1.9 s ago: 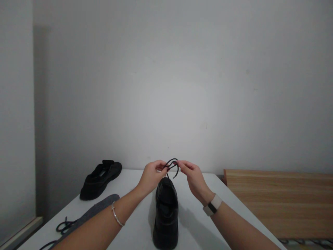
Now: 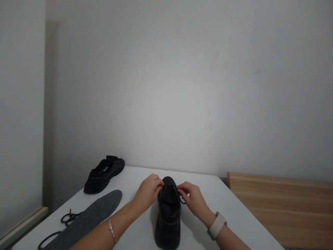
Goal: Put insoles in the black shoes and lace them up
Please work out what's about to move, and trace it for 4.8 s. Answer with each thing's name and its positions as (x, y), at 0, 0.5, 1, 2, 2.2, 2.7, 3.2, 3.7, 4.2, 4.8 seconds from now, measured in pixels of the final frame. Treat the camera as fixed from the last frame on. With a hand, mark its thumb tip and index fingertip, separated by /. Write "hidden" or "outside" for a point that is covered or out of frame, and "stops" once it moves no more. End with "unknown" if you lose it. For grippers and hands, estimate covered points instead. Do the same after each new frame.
black shoelace: (174, 189) (172, 185) (174, 175) (174, 171) (170, 178) (171, 186) (172, 187) (172, 188) (172, 184) (172, 178)
left hand: (160, 186)/(164, 188) (164, 192)/(168, 189) (173, 161)/(174, 164) (178, 164)/(175, 160) (164, 162)/(164, 161) (158, 188)/(158, 188) (160, 190)/(161, 193) (164, 190)/(167, 191) (165, 192)/(170, 190) (174, 169)/(175, 173)
right hand: (178, 189)/(175, 191) (177, 191)/(171, 190) (178, 161)/(178, 163) (176, 166)/(174, 164) (186, 167)/(186, 166) (186, 188)/(186, 191) (181, 190)/(181, 192) (179, 190)/(175, 192) (176, 191)/(171, 192) (174, 172)/(176, 173)

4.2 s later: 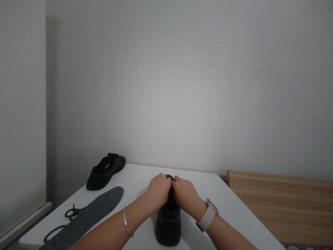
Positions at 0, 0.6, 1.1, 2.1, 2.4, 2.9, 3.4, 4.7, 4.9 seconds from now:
left hand: (165, 189)/(170, 187) (174, 166)/(174, 170) (175, 179)/(175, 177) (174, 186)/(177, 185) (170, 184)/(171, 185) (175, 181)/(174, 182) (178, 184)/(177, 187) (172, 185)/(177, 186) (172, 185)/(176, 184)
right hand: (176, 188)/(170, 189) (174, 169)/(176, 171) (174, 171)/(174, 171) (173, 183)/(171, 187) (176, 179)/(175, 182) (180, 183)/(180, 185) (175, 184)/(174, 182) (174, 183)/(173, 187) (174, 183)/(172, 185)

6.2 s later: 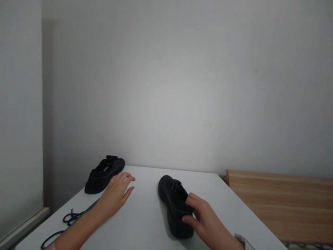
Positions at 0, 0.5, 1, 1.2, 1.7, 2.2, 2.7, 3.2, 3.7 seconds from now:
black shoe: (175, 206) (217, 184) (222, 185) (218, 181) (222, 185) stops
black shoe: (104, 174) (106, 174) (109, 170) (121, 167) (165, 193) (165, 206) (165, 206) (165, 206) (168, 207)
gray insole: (84, 214) (84, 214) (84, 214) (84, 214) (84, 214) (95, 217) (106, 204) (170, 175) (183, 193)
left hand: (132, 186)/(135, 182) (97, 181)/(104, 174) (107, 174)/(109, 170) (125, 174)/(125, 174) (176, 216)/(176, 220) (117, 186)/(115, 186) (127, 173)/(122, 176) (155, 164)/(155, 167) (162, 193)/(169, 180)
right hand: (184, 216)/(186, 218) (223, 188)/(221, 186) (231, 189)/(227, 180) (221, 184)/(220, 175) (170, 179)/(170, 171) (179, 178)/(176, 175) (175, 186)/(173, 181) (173, 185)/(176, 184) (174, 179)/(175, 184)

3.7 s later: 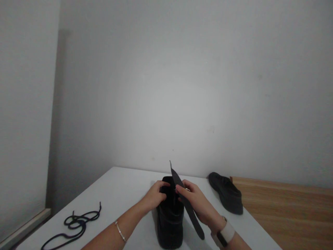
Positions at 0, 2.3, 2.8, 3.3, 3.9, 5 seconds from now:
black shoe: (170, 215) (172, 221) stops
black shoelace: (76, 224) (76, 224) (76, 224) (94, 217) (111, 211) (161, 193)
left hand: (163, 199)/(171, 186) (163, 203)/(171, 185) (156, 199)/(161, 185) unknown
right hand: (176, 185)/(177, 190) (163, 215)/(170, 213) (176, 220)/(168, 219) (177, 192)/(173, 185) (166, 197)/(162, 191) (222, 175)/(224, 177)

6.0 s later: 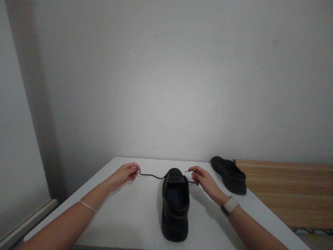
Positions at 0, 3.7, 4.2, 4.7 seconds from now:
black shoe: (175, 206) (175, 178) (177, 182) (177, 179)
black shoelace: (161, 178) hidden hidden (181, 161)
left hand: (139, 170)/(140, 169) (168, 169)/(173, 174) (169, 170)/(171, 175) (172, 164)/(174, 167)

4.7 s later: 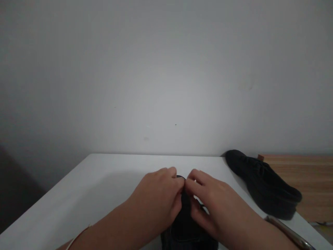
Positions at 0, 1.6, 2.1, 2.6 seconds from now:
black shoe: (186, 219) (182, 220) (184, 221) (175, 232)
black shoelace: (201, 206) (248, 173) (243, 145) hidden
left hand: (177, 192)/(180, 198) (188, 204)/(189, 198) (193, 206)/(193, 203) (185, 170)/(192, 180)

